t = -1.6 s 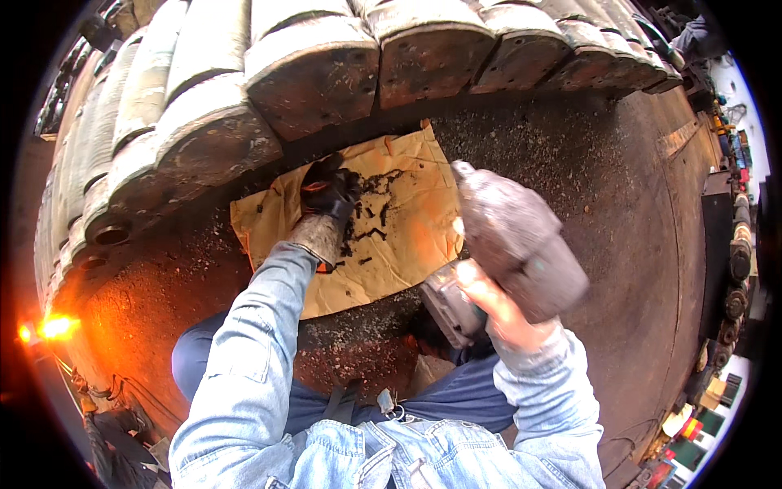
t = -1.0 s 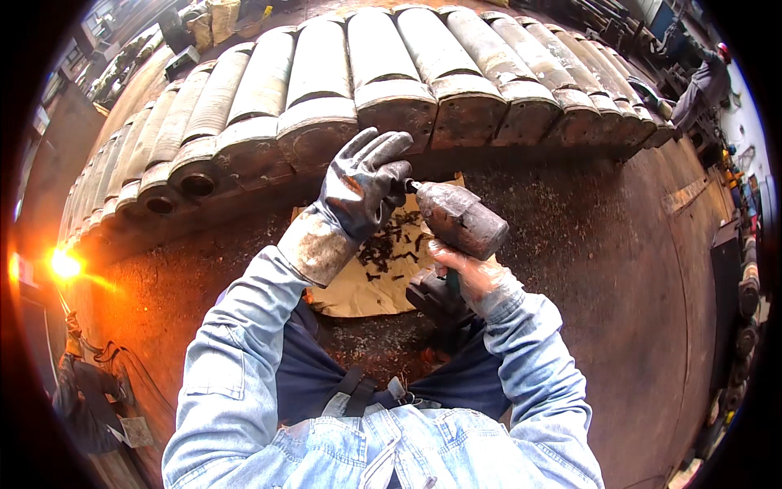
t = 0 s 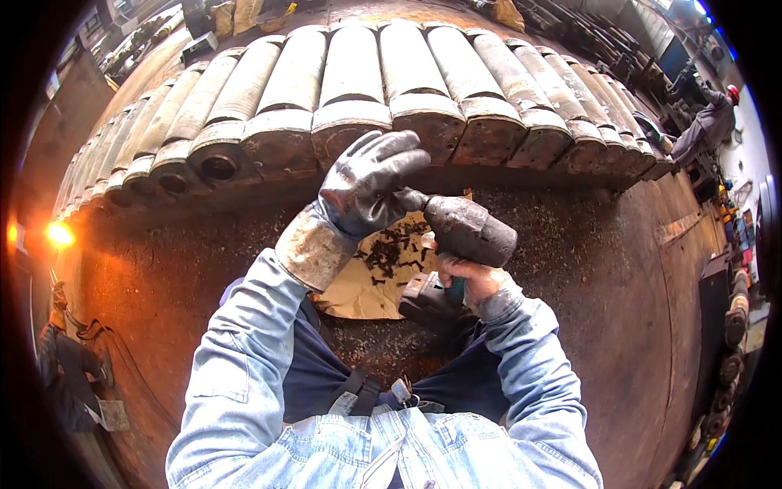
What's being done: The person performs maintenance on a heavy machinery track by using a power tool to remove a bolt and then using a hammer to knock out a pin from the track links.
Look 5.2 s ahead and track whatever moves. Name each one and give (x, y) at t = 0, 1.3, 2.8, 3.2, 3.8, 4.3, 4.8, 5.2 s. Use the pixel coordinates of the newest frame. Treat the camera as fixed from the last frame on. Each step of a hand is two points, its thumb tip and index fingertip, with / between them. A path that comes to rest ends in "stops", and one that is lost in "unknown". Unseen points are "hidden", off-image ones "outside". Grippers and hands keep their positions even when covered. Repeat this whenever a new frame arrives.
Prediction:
cordless impact wrench: (467, 233) (453, 228) (425, 168) (434, 167) (415, 169) (408, 170) (421, 168) (435, 169)
left hand: (427, 198)/(421, 157) (401, 179)/(393, 192) (373, 191)/(365, 186) (378, 192)/(368, 187) (373, 192)/(363, 187) (368, 197)/(360, 191) (368, 185)/(362, 183) (382, 174)/(376, 171)
right hand: (447, 266)/(434, 247) (436, 261)/(425, 237) (401, 174)/(406, 170) (405, 180)/(401, 188) (393, 176)/(406, 159) (392, 174)/(403, 156) (399, 170)/(410, 150) (409, 183)/(413, 171)

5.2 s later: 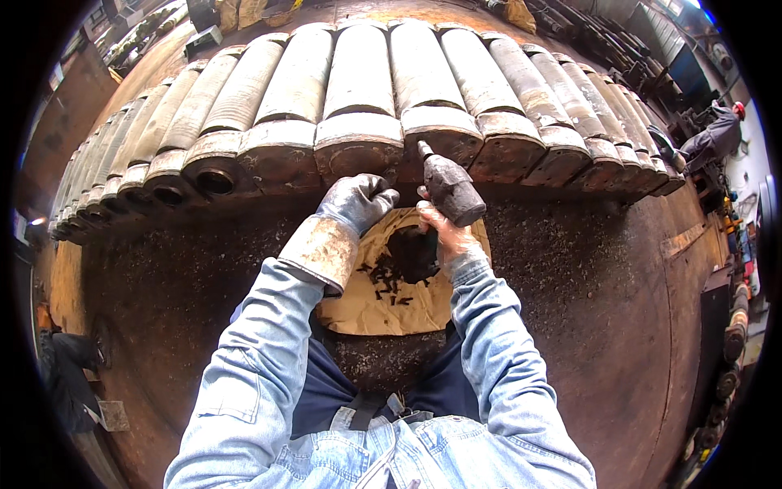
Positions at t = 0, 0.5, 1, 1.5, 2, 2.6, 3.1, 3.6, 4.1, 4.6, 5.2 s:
cordless impact wrench: (448, 191) (450, 192) (444, 228) (460, 240) (454, 242) (471, 242) (467, 239) (447, 213) (421, 196) (409, 198) (404, 201)
left hand: (392, 196)/(385, 191) (397, 179)/(398, 179) (414, 153)/(440, 176) (427, 166)/(448, 172) (412, 183)/(421, 178) (426, 181)/(435, 176) (421, 174)/(429, 178) (395, 226)/(386, 218) (366, 210)/(359, 205) (349, 203)/(348, 200) (342, 207)/(344, 202)
right hand: (421, 205)/(425, 191) (421, 204)/(424, 192) (418, 249)/(424, 219) (433, 261)/(443, 220) (429, 263)/(439, 223) (440, 261)/(440, 251) (439, 261)/(437, 244) (417, 233)/(418, 218) (388, 210)/(390, 202) (386, 188)/(389, 171) (392, 196)/(393, 177)

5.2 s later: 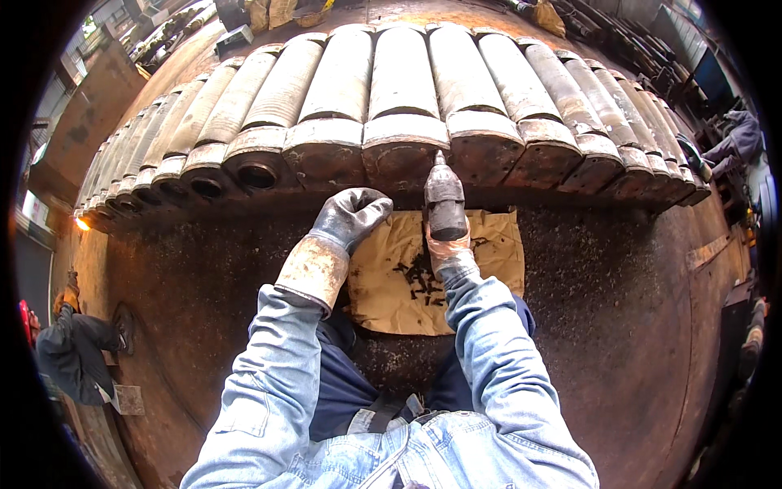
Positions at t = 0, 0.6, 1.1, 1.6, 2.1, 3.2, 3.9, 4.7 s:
cordless impact wrench: (445, 202) (444, 202) (445, 200) (453, 204) (461, 222) (496, 253) (498, 246) (492, 244)
left hand: (386, 206)/(388, 201) (390, 205)/(392, 201) (388, 202)/(388, 199) (403, 178)/(405, 178) (443, 153)/(464, 176) (461, 186)/(481, 189) (456, 178)/(474, 171) (451, 177)/(472, 178)
right hand: (434, 197)/(435, 179) (432, 199)/(435, 177) (430, 206)/(441, 177) (432, 217)/(440, 176) (442, 229)/(438, 191) (469, 275)/(477, 225) (468, 272)/(475, 235) (466, 264)/(470, 240)

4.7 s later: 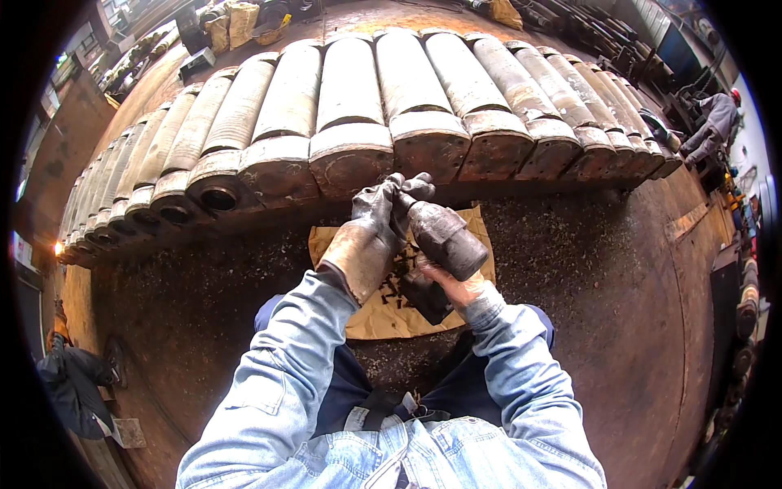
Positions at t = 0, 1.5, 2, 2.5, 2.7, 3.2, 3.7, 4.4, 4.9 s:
cordless impact wrench: (446, 241) (441, 224) (420, 221) (417, 220) (415, 221) (403, 227) (398, 232) (392, 231) (392, 230)
left hand: (399, 180)/(420, 179) (376, 215)/(371, 213) (346, 211)/(347, 207) (351, 210)/(351, 206) (355, 211)/(353, 205) (354, 218)/(351, 214) (354, 218)/(354, 212) (361, 221)/(358, 214) (349, 222)/(347, 215)
right hand: (421, 263)/(423, 239) (414, 241)/(418, 234) (395, 239)/(395, 231) (391, 241)/(393, 235) (391, 240)/(392, 234) (392, 230)/(392, 223) (376, 240)/(387, 214) (377, 240)/(389, 212) (377, 234)/(383, 218)

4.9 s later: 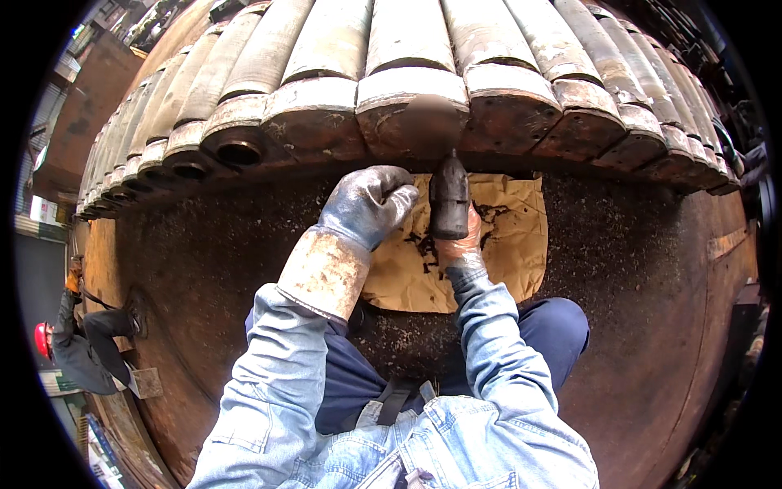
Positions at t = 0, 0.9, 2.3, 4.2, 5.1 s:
cordless impact wrench: (450, 199) (464, 201) stops
left hand: (403, 193)/(401, 183) (417, 193)/(415, 182) (422, 188)/(420, 177) (421, 192)/(418, 185) (414, 190)/(409, 177)
right hand: (432, 202)/(440, 183) (443, 196)/(452, 166) (430, 217)/(430, 211) (450, 207)/(453, 200) (429, 216)/(434, 203)

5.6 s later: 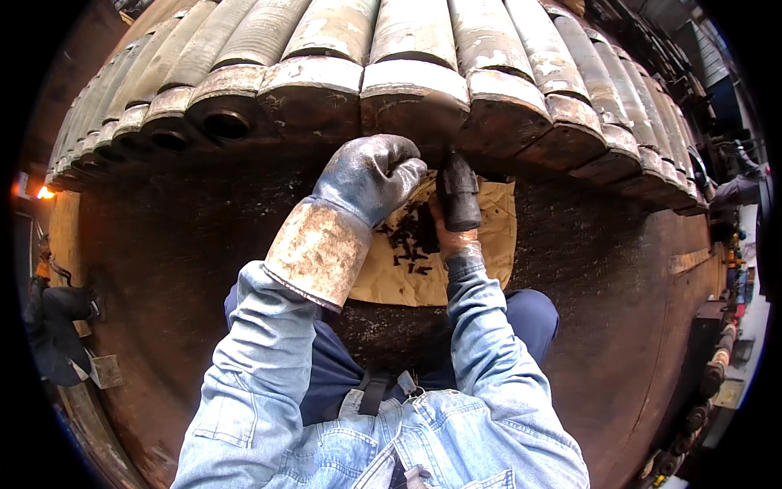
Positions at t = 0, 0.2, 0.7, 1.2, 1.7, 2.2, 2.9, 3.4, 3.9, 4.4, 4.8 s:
cordless impact wrench: (457, 192) (471, 193) (463, 192) (456, 191) (452, 189) (454, 188) (446, 187) (448, 187) (442, 190) (449, 196) (441, 215)
left hand: (419, 166)/(414, 156) (431, 161)/(426, 154) (412, 169)/(408, 163) (420, 174)/(413, 169) (410, 179)/(405, 174) (411, 182)/(407, 178) (430, 161)/(417, 161) (418, 167)/(413, 153) (426, 163)/(419, 149) (447, 152)/(429, 147) (450, 144)/(460, 168)
right hand: (436, 196)/(449, 164) (451, 201)/(462, 167) (452, 197)/(460, 174) (450, 213)/(470, 180) (454, 215)/(467, 176) (448, 208)/(461, 175) (462, 211)/(468, 176) (461, 209)/(470, 180) (450, 213)/(461, 185) (453, 213)/(462, 188) (446, 220)/(447, 204)

